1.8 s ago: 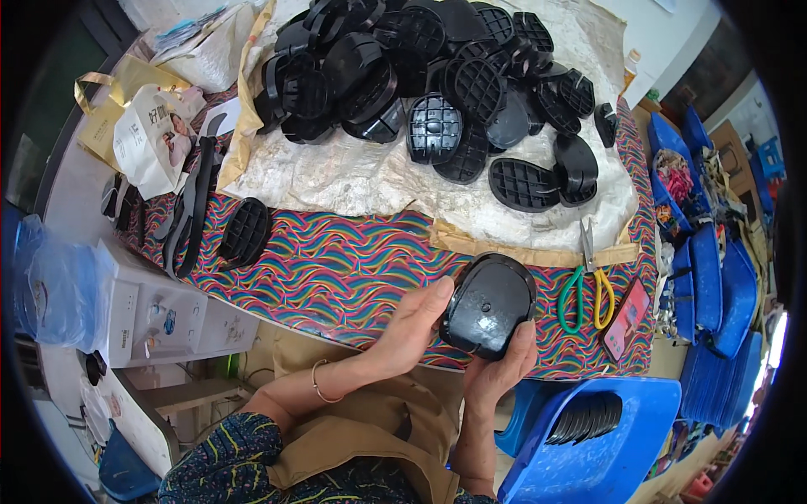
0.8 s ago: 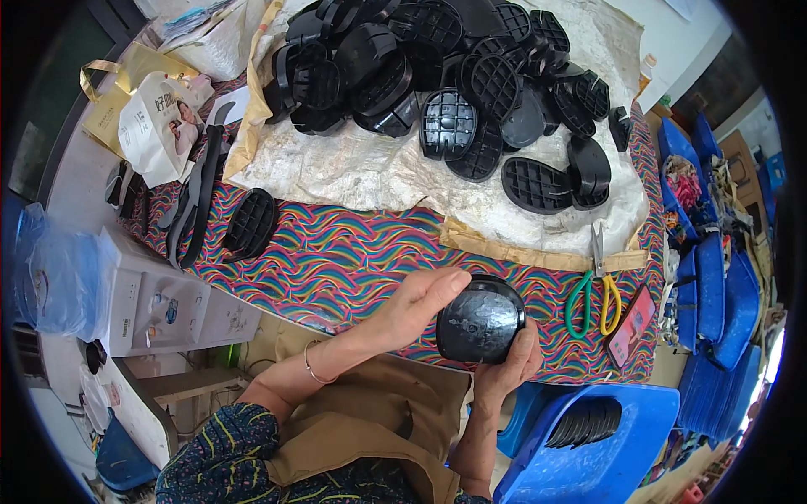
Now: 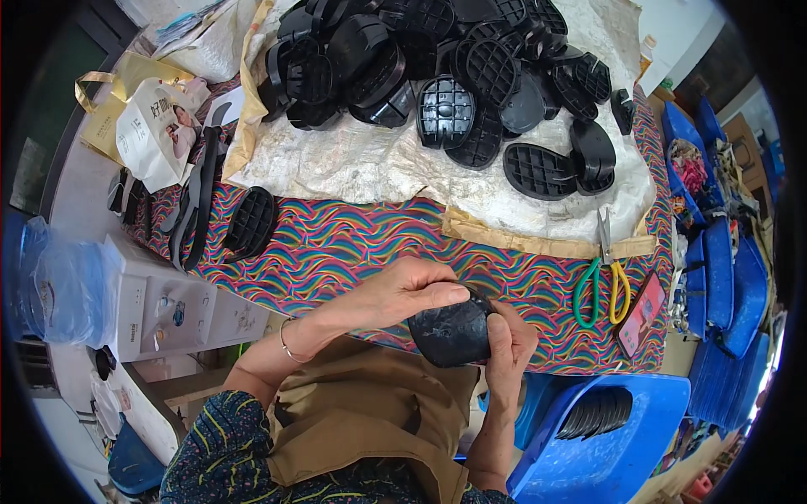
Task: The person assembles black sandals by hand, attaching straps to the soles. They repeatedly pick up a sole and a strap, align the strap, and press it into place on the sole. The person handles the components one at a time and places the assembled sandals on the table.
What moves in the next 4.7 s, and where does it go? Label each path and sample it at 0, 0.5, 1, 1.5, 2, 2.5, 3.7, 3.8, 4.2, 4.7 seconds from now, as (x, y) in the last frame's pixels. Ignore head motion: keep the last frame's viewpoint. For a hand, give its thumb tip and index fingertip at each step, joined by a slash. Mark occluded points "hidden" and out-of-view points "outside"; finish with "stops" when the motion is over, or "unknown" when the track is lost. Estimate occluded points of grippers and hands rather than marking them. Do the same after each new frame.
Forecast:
black sandal sole with strap attached: (451, 328) (448, 327) (470, 315) (478, 297) (449, 289) (442, 276) (246, 213) stops
flat black sandal strap: hidden hidden hidden hidden hidden hidden hidden hidden (204, 178) (178, 177)
left hand: (458, 293)/(458, 300) (464, 314)/(463, 310) (442, 300)/(470, 275) (454, 335)/(471, 281) (444, 292)/(471, 237) (401, 236)/(463, 219) (288, 205)/(238, 175) (292, 206)/(243, 176) (219, 187)/(203, 180) (179, 192)/(184, 197)
right hand: (493, 316)/(482, 303) (481, 321)/(479, 305) (515, 310)/(494, 297) (529, 295)/(504, 301) (502, 300)/(480, 282) (480, 309)/(471, 285) (489, 295)/(485, 287) stops

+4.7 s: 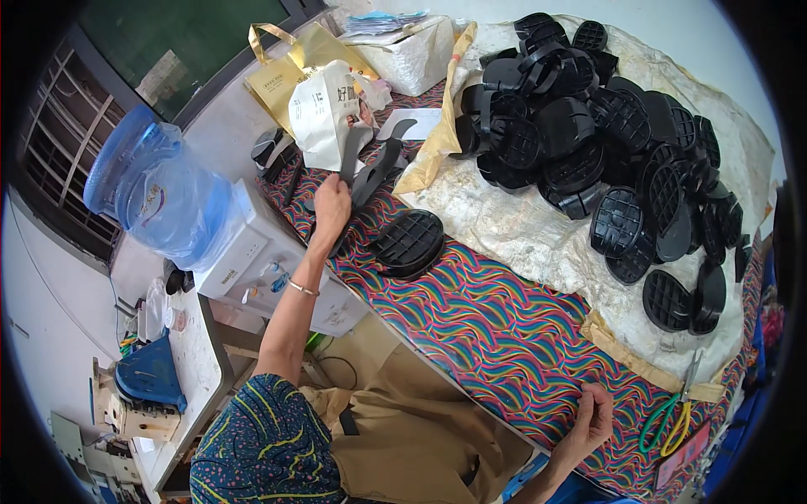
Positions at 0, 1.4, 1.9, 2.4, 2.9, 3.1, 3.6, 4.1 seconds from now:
flat black sandal strap: (348, 166) (421, 290) (563, 393) (604, 426) outside (621, 466) (608, 420) (608, 418)
curved black sandal strap: (375, 176) (373, 193) (386, 198) stops
left hand: (344, 181)/(346, 187) (378, 223)/(384, 210) (379, 205)/(378, 188) (539, 429)/(544, 436) (587, 410)/(590, 395) (662, 345)/(676, 312) (680, 328)/(683, 285) (700, 274)/(682, 274)
right hand: (588, 398)/(587, 391) (423, 290)/(404, 298) (570, 372)/(564, 363) (635, 427)/(635, 430) outside (653, 450)/(648, 445) (639, 379)/(652, 362) (638, 376)/(649, 360)

